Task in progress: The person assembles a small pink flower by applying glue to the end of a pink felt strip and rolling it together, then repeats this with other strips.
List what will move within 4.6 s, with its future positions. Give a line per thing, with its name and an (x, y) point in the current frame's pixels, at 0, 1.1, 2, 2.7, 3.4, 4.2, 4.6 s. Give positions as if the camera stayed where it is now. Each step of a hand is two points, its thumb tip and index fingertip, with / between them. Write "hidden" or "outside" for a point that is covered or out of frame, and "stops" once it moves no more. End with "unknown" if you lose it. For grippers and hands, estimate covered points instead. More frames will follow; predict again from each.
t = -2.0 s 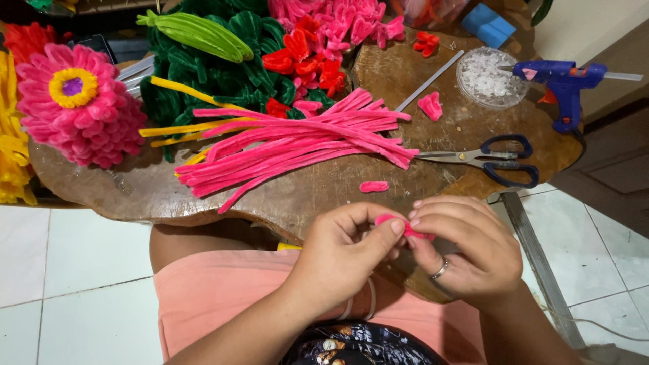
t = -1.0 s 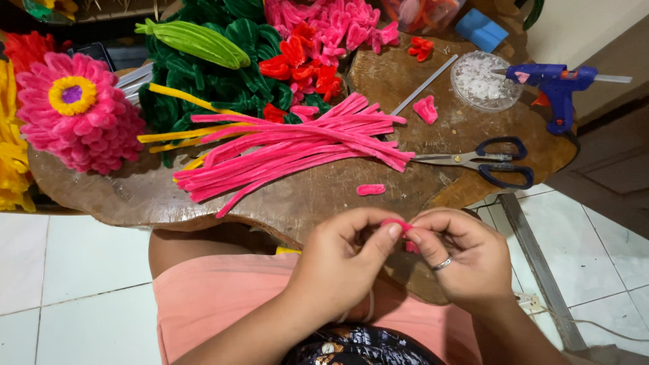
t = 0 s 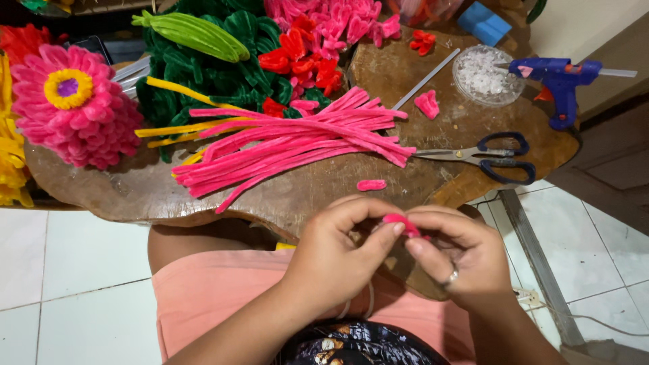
blue hot glue gun: (561, 80) (561, 80) (615, 202) (529, 284) (522, 278) (623, 91) (558, 75)
folded pink fuzzy strip: (401, 223) (314, 147) (344, 167) (383, 217) (377, 208) (352, 190) (358, 203)
left hand: (400, 225)/(403, 219) (324, 149)/(325, 149) (341, 174)/(340, 163) (376, 222)/(380, 207) (369, 213)/(373, 197) (346, 193)/(345, 181) (354, 205)/(356, 199)
right hand: (409, 240)/(404, 221) (501, 162)/(493, 157) (628, 229)/(620, 217) (511, 297)/(493, 269) (494, 293)/(488, 263) (602, 111)/(611, 97) (539, 90)/(567, 79)

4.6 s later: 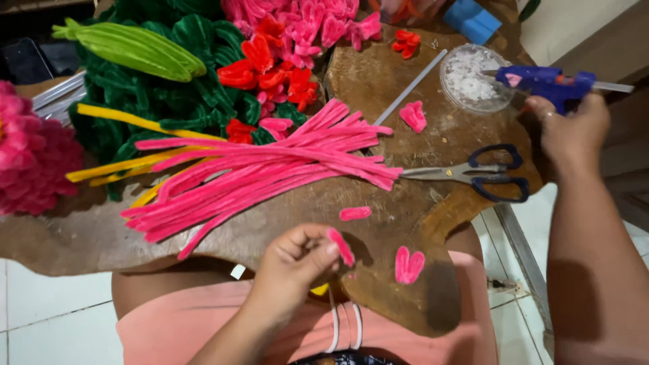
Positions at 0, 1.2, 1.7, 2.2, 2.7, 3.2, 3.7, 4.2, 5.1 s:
blue hot glue gun: (553, 85) (550, 111) stops
folded pink fuzzy strip: (341, 246) (334, 246) (356, 257) (360, 260) (365, 254) (365, 254) (367, 250) (366, 253) (387, 248)
folded pink fuzzy strip: (355, 213) (386, 224) (384, 241) (384, 247) (384, 253) (383, 254) (383, 251) (382, 255) (399, 248)
left hand: (337, 249)/(339, 241) (327, 250)/(327, 236) (348, 259)/(348, 244) (356, 262)/(356, 249) (362, 261)/(359, 248) (363, 260)/(362, 249) (372, 266)/(368, 247) (370, 267)/(364, 252) (377, 273)/(374, 254)
right hand: (531, 97)/(561, 86) (382, 237)/(377, 221) (390, 252)/(383, 242) (386, 257)/(378, 248) (383, 261)/(383, 249) (376, 268)/(381, 252) (375, 265)/(379, 248) (372, 274)/(373, 268) (388, 251)/(383, 252)

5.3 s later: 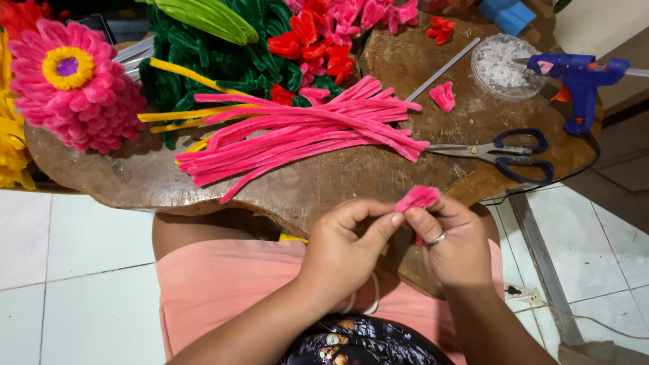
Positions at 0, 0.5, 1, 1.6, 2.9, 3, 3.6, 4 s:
folded pink fuzzy strip: (413, 198) (409, 193) (406, 196) (416, 206) (418, 210) (419, 214) (418, 207) (426, 208)
folded pink fuzzy strip: (425, 199) (422, 195) (421, 199) (430, 210) (431, 218) (433, 222) (432, 217) (441, 215)
left hand: (398, 219)/(398, 214) (402, 217)/(404, 213) (401, 219)/(402, 218) (399, 227)/(396, 229) (404, 229)/(407, 224) (405, 233)/(408, 229) (403, 224)/(405, 225) (411, 230)/(414, 228)
right hand: (409, 212)/(405, 201) (409, 209)/(404, 205) (410, 217)/(407, 212) (409, 224)/(407, 215) (409, 233)/(410, 217) (409, 237)/(407, 221) (416, 234)/(424, 192) (421, 229)/(446, 186)

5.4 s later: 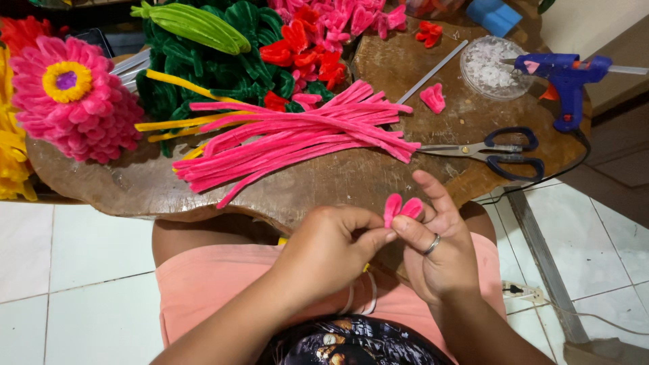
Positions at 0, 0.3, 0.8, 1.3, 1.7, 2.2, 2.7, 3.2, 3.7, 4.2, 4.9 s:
folded pink fuzzy strip: (391, 209) (393, 214) (384, 217) (415, 264) (427, 269) (417, 233) (410, 228) (393, 218) (397, 211) (398, 221) (369, 189)
folded pink fuzzy strip: (410, 211) (409, 216) (403, 222) (428, 275) (433, 277) (430, 236) (425, 230) (408, 213) (408, 213) (412, 224) (382, 194)
pink two-lobed fuzzy petal: hidden hidden (425, 226) (425, 226) (425, 226) (425, 226) (425, 226) (425, 226) (425, 226) (425, 226) (408, 207)
left hand: (392, 234)/(390, 244) (388, 237)/(379, 250) (382, 241)/(381, 247) (404, 290)/(402, 294) (407, 294)/(411, 290) (401, 251)/(395, 255) (402, 249)/(398, 251) (401, 230)/(396, 210) (399, 216)/(401, 207) (400, 218)/(404, 219) (368, 193)/(369, 169)
right hand: (398, 224)/(417, 175) (395, 230)/(416, 169) (450, 194)/(431, 216) (406, 301)/(393, 265) (409, 299)/(401, 277) (403, 255)/(400, 237) (412, 250)/(401, 210) (405, 226)/(398, 222) (403, 230)/(400, 233) (440, 248)/(440, 223) (391, 225)/(405, 200)

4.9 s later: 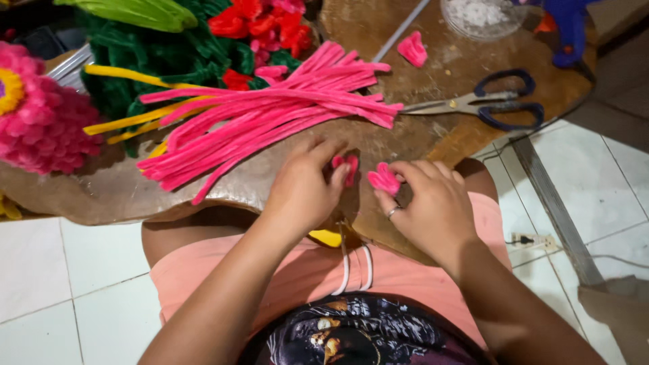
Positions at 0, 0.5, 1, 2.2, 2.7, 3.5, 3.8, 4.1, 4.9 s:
folded pink fuzzy strip: (351, 170) (338, 164) (338, 164) (338, 164) (338, 164) (338, 164) (338, 164) (338, 164) (347, 166)
pink two-lobed fuzzy petal: (384, 179) (377, 180) (388, 185) (399, 233) (399, 236) (400, 206) (394, 207) (394, 203) (389, 191)
left hand: (346, 167)/(346, 141) (379, 187)/(371, 166) (381, 193)/(378, 163) (393, 233)/(396, 214) (385, 233)/(393, 217) (383, 206)/(386, 210) (382, 200)/(387, 200) (383, 199)/(386, 200) (348, 164)/(351, 150)
right hand: (377, 197)/(390, 169) (391, 199)/(386, 194) (409, 188)/(399, 182) (419, 223)/(421, 237) (417, 227)/(411, 240) (417, 208)/(414, 216) (408, 210)/(405, 207) (408, 202)/(407, 202) (412, 199)/(409, 180)

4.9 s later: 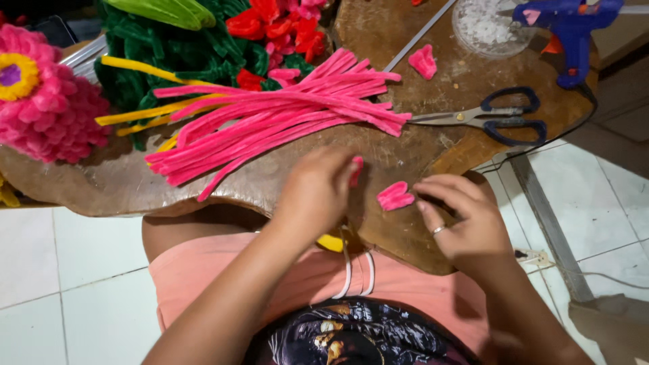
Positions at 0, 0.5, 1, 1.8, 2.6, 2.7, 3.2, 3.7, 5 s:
folded pink fuzzy strip: (343, 167) (343, 167) (346, 166) (376, 189) (375, 187) (375, 187) (377, 184) (381, 183) (351, 160)
folded pink fuzzy strip: (356, 169) (356, 169) (355, 173) (384, 189) (385, 185) (385, 185) (385, 186) (389, 185) (365, 170)
pink two-lobed fuzzy petal: (396, 196) (395, 191) (382, 188) hidden hidden hidden hidden hidden (378, 178)
left hand: (357, 167)/(360, 153) (390, 232)/(397, 211) (346, 178)/(345, 160) (370, 183)/(366, 187) (362, 180)/(369, 179) (365, 178)/(379, 170) (378, 186)/(381, 176) (383, 192)/(384, 176) (353, 175)/(355, 160)
right hand: (418, 205)/(416, 186) (412, 202)/(412, 193) (390, 211)/(387, 196) (399, 202)/(396, 194) (375, 235)/(377, 203) (373, 238)/(379, 204) (369, 237)/(382, 202) (371, 238)/(385, 206) (375, 198)/(377, 171)

